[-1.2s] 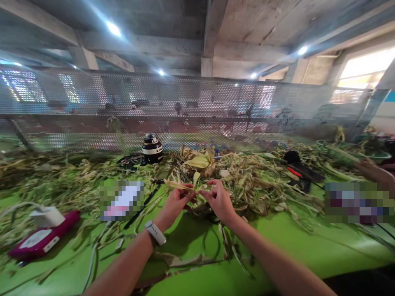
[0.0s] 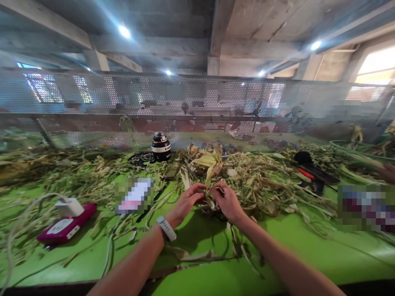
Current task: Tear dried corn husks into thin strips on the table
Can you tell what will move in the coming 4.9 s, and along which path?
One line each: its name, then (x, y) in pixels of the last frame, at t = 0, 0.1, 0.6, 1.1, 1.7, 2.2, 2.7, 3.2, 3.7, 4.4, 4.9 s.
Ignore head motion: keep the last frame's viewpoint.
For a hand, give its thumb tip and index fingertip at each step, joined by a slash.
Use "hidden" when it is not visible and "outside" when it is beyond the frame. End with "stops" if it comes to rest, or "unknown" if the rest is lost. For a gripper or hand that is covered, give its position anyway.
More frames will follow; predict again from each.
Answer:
left hand: (205, 195)/(208, 190) (205, 194)/(208, 189) (204, 190)/(204, 184) (205, 188)/(204, 185) (204, 195)/(207, 198) (203, 189)/(202, 189) (203, 191)/(200, 191) (205, 195)/(204, 196) (209, 193)/(200, 191) (209, 195)/(201, 192) (209, 197)/(202, 195)
right hand: (211, 188)/(212, 192) (211, 188)/(213, 192) (209, 189)/(210, 195) (208, 188)/(208, 191) (214, 187)/(212, 190) (216, 188)/(215, 174) (213, 195)/(208, 190) (213, 194)/(211, 194) (210, 191)/(210, 195) (211, 195)/(213, 201) (212, 196)/(214, 202)

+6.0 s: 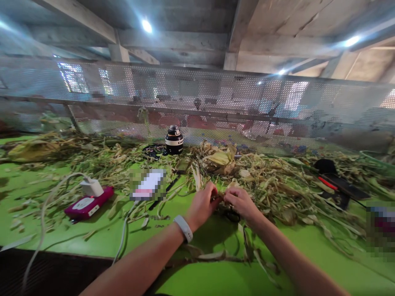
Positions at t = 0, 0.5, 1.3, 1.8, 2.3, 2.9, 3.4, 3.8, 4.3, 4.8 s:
left hand: (222, 199)/(218, 196) (224, 199)/(221, 193) (220, 199)/(225, 192) (217, 198)/(224, 188) (219, 197)/(224, 190) (220, 198)/(222, 189) (222, 198)/(224, 191) (221, 198)/(223, 191) (219, 196)/(221, 189) (220, 194)/(220, 187)
right hand: (226, 197)/(228, 204) (227, 196)/(230, 204) (226, 196)/(229, 202) (224, 197)/(225, 201) (223, 195)/(224, 200) (224, 196)/(225, 202) (226, 196)/(227, 202) (226, 193)/(229, 201) (223, 193)/(224, 198) (220, 192)/(220, 197)

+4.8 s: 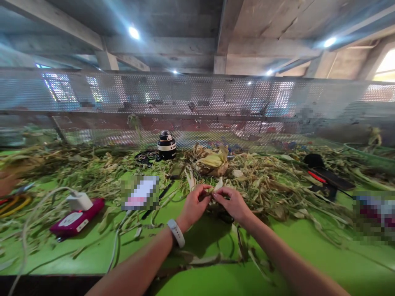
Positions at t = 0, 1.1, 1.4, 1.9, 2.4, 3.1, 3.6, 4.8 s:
pale green corn husk strips: (212, 191) (211, 192) (211, 193) (213, 191) (212, 191) (214, 193) (218, 201) (222, 207)
left hand: (213, 196)/(213, 189) (216, 194)/(208, 190) (217, 197)/(210, 192) (215, 198)/(214, 193) (214, 195)/(212, 190) (214, 201)/(217, 194) (219, 214)/(226, 212) (217, 214)/(220, 218)
right hand: (214, 194)/(214, 199) (215, 194)/(212, 195) (215, 193)/(215, 198) (217, 194)/(215, 193) (216, 194)/(216, 188) (217, 196)/(218, 187) (219, 199)/(223, 206) (218, 184)/(220, 191)

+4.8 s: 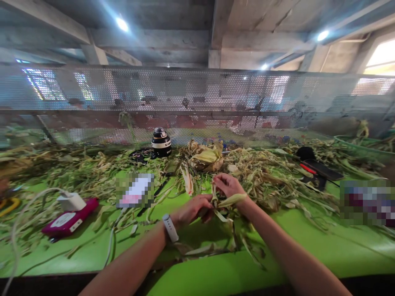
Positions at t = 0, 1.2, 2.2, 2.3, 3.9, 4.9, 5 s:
pale green corn husk strips: (216, 201) (206, 177) (202, 181) (202, 181) (211, 194) (204, 194) (205, 194)
left hand: (211, 208)/(215, 212) (207, 185)/(209, 185) (206, 181)/(209, 181) (205, 181)/(208, 180) (212, 192)/(210, 195) (206, 185)/(207, 197) (210, 188)/(207, 198)
right hand: (212, 179)/(214, 185) (221, 173)/(221, 177) (200, 200)/(202, 203) (200, 201)/(203, 204) (215, 185)/(213, 179) (211, 185)/(217, 194) (211, 184)/(217, 193)

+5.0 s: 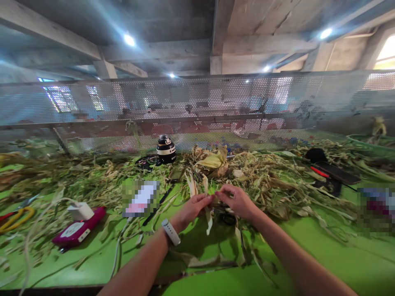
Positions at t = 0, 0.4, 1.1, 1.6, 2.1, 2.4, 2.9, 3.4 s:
pale green corn husk strips: (210, 202) (214, 201) (207, 190) (202, 190) (208, 191) (215, 193) (217, 203) (221, 206)
left hand: (215, 196)/(212, 207) (213, 193)/(215, 204) (208, 188)/(211, 189) (203, 184)/(207, 184) (210, 187)/(203, 196) (215, 197)/(213, 204) (221, 204)/(220, 212) (223, 210)/(224, 216)
right hand: (216, 192)/(222, 201) (222, 185)/(225, 188) (204, 203)/(209, 216) (206, 201)/(212, 216) (212, 196)/(219, 208) (224, 183)/(216, 197) (217, 188)/(215, 197) (218, 188)/(215, 197)

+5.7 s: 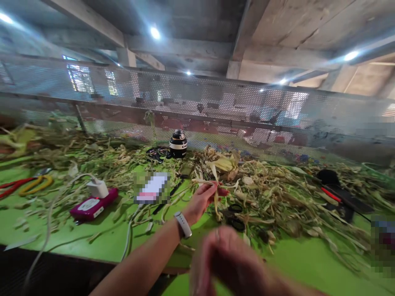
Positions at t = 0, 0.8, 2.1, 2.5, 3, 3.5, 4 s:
pale green corn husk strips: (216, 189) (217, 190) (225, 190) (215, 190) (223, 192) (225, 193) (218, 190)
left hand: (218, 184)/(220, 185) (217, 187)/(217, 184) (224, 193)/(226, 201) (219, 188)/(215, 186) (225, 198)/(225, 193) (224, 197)/(228, 192) (223, 193)/(218, 186)
right hand: (214, 220)/(206, 245) (220, 200)/(223, 211) (227, 195)/(223, 196) (217, 206)/(214, 204) (228, 194)/(228, 196) (228, 193)/(228, 196) (224, 197)/(227, 186)

